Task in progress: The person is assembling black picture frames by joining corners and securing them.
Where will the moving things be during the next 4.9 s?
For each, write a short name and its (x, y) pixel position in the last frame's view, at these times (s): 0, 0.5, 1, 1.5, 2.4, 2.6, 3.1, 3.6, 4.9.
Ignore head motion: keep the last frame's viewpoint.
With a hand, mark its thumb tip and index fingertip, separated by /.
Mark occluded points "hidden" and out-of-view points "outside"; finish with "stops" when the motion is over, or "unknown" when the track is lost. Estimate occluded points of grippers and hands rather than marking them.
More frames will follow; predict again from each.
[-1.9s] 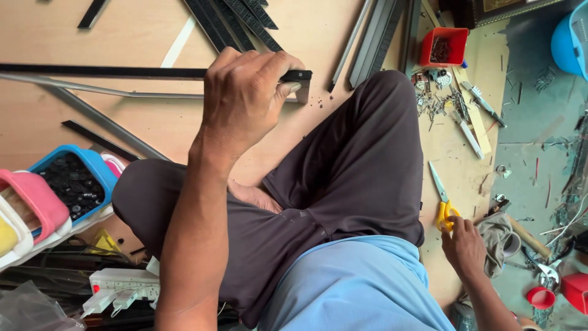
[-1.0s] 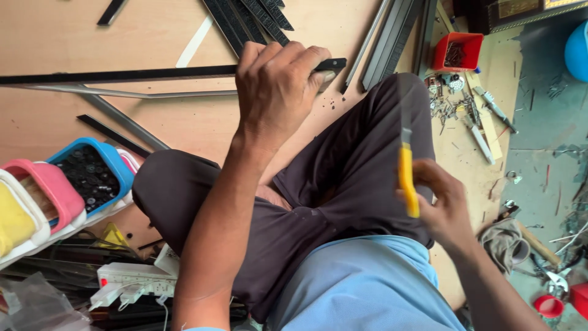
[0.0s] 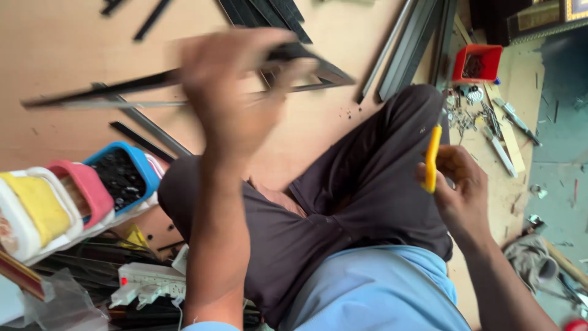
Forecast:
yellow-handled scissors: (436, 133) (469, 130) (420, 93) (472, 103) (436, 132) (435, 133) (392, 152) (403, 148) (458, 106)
black rectangular picture frame: (188, 83) (171, 82) (181, 91) (160, 71) (199, 91) (203, 109) (202, 106) (202, 108) (215, 62)
left hand: (316, 63)/(285, 40) outside outside/(0, 151) outside/(16, 113) outside/(14, 102) outside/(27, 110) (15, 106)/(48, 107) (12, 102)/(42, 99) (72, 94)/(66, 76)
right hand: (423, 168)/(427, 160) (458, 190)/(460, 156) (420, 163)/(427, 127) (463, 159)/(462, 144) (428, 179)/(432, 164) (426, 180)/(429, 166) (395, 206)/(407, 176) (402, 196)/(404, 174) (437, 161)/(440, 141)

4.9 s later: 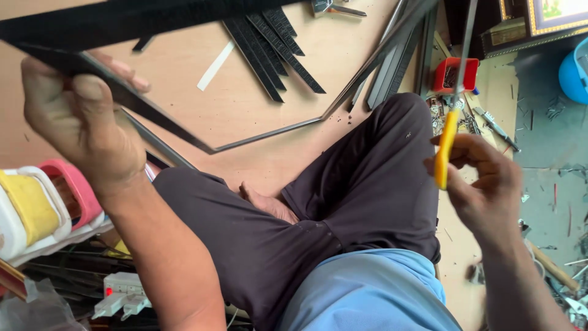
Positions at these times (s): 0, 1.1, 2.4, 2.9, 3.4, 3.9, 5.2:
yellow-handled scissors: (454, 112) (523, 101) (420, 228) stops
black rectangular picture frame: (230, 64) (249, 79) outside outside hidden hidden hidden
left hand: (100, 87)/(93, 73) (42, 107)/(88, 79) (458, 23)/(475, 39) (254, 71)/(259, 66) (156, 141)/(147, 130) (204, 128)/(199, 116) (260, 137)/(256, 147)
right hand: (435, 164)/(437, 145) (491, 152)/(504, 136) (571, 260)/(557, 247) outside unknown

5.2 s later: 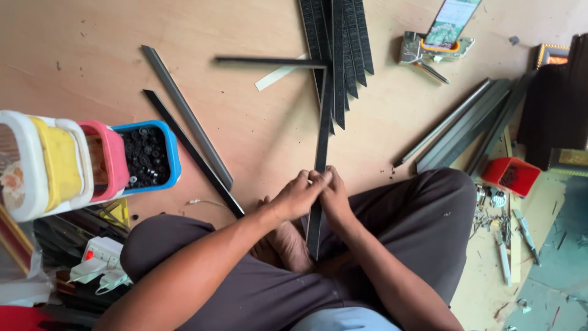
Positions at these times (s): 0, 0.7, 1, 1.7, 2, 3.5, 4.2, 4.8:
L-shaped black frame half: (323, 129) (406, 154) (456, 190) (349, 156) (348, 155) (366, 165) (273, 144) (278, 134)
L-shaped black frame half: hidden hidden hidden hidden hidden (247, 65) (269, 93) (242, 89)
left hand: (329, 177)/(313, 179) (322, 206)/(327, 177) (314, 187)/(320, 170) (336, 122)/(331, 96) (308, 122)/(319, 100) (397, 143)/(433, 145) (382, 140)/(398, 131) (391, 150)/(404, 133)
right hand: (319, 172)/(318, 170) (525, 117)/outside (552, 160)/(551, 159) (371, 175)/(375, 169) (370, 176)/(371, 169) (388, 157)/(395, 153) (401, 157)/(404, 148) (404, 147)/(405, 137)

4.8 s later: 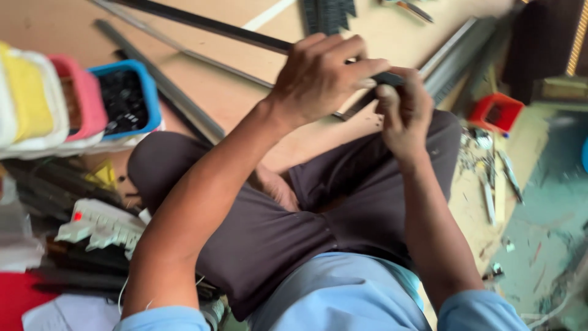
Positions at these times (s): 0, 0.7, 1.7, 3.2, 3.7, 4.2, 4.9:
L-shaped black frame half: (211, 26) (220, 21) (224, 23) (263, 35) (265, 35) (249, 27) (248, 29)
left hand: (373, 83)/(385, 62) (380, 88)/(386, 67) (378, 88)/(381, 70) (377, 76)/(377, 76) (377, 86)/(382, 73) (375, 87)/(377, 78) (376, 88)/(376, 74)
right hand: (386, 82)/(388, 74) (407, 74)/(379, 82) (392, 77)/(378, 87) (361, 98)/(366, 92) (365, 96)/(371, 94) (403, 83)/(375, 89) (399, 82)/(374, 86)

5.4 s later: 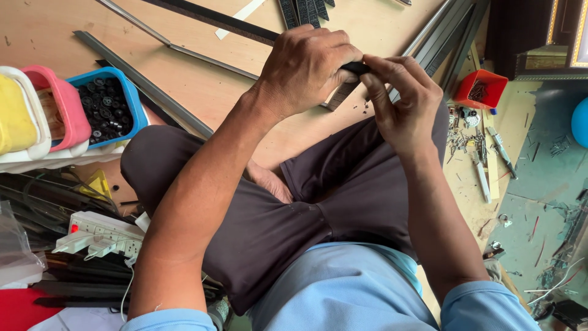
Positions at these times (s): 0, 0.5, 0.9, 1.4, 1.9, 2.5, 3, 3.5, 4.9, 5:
L-shaped black frame half: (246, 74) (245, 72) (250, 78) (255, 76) (265, 64) (267, 56) (260, 60) (254, 65) (246, 75) (244, 76)
L-shaped black frame half: (225, 21) (228, 17) (241, 27) (259, 32) (234, 19) (235, 21) (206, 16) (205, 18) (256, 36) (256, 36)
left hand: (353, 71)/(355, 57) (352, 90)/(342, 53) (376, 81)/(334, 59) (372, 77)/(336, 63) (370, 70)/(335, 63) (381, 73)/(327, 71) (382, 73)/(328, 75) (385, 79)/(327, 75) (385, 86)/(328, 69) (384, 84)/(330, 69)
right hand: (366, 71)/(370, 56) (365, 71)/(368, 57) (366, 70)/(371, 58) (357, 81)/(368, 63) (406, 79)/(409, 59) (498, 92)/(509, 86) (490, 92)/(489, 89) (495, 79)/(502, 80) (397, 107)/(386, 98) (394, 106)/(390, 92)

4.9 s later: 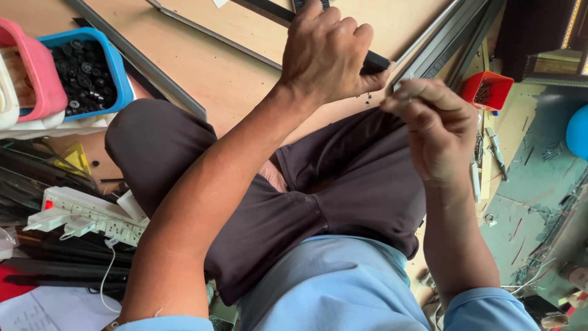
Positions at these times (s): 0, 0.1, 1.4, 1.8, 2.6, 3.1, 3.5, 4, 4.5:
L-shaped black frame half: (253, 53) (251, 53) (263, 60) (260, 49) (262, 50) (263, 48) (262, 47) (282, 33) (280, 38)
L-shaped black frame half: (268, 9) (268, 9) (378, 68) (370, 64) (376, 58) (282, 13) (277, 12) outside outside
left hand: (403, 78)/(343, 54) (402, 76)/(345, 54) (406, 80)/(348, 53) (395, 68)/(359, 36) (399, 57)/(361, 28) (409, 72)/(350, 51) (406, 76)/(355, 45) (404, 58)/(368, 28) (405, 60)/(365, 27)
right hand: (416, 102)/(405, 91) (413, 101)/(410, 85) (402, 60)/(398, 62) (394, 62)/(402, 55) (378, 72)/(393, 55) (379, 71)/(417, 8) (416, 84)/(480, 47) (418, 210)/(425, 203) (402, 235)/(415, 221)

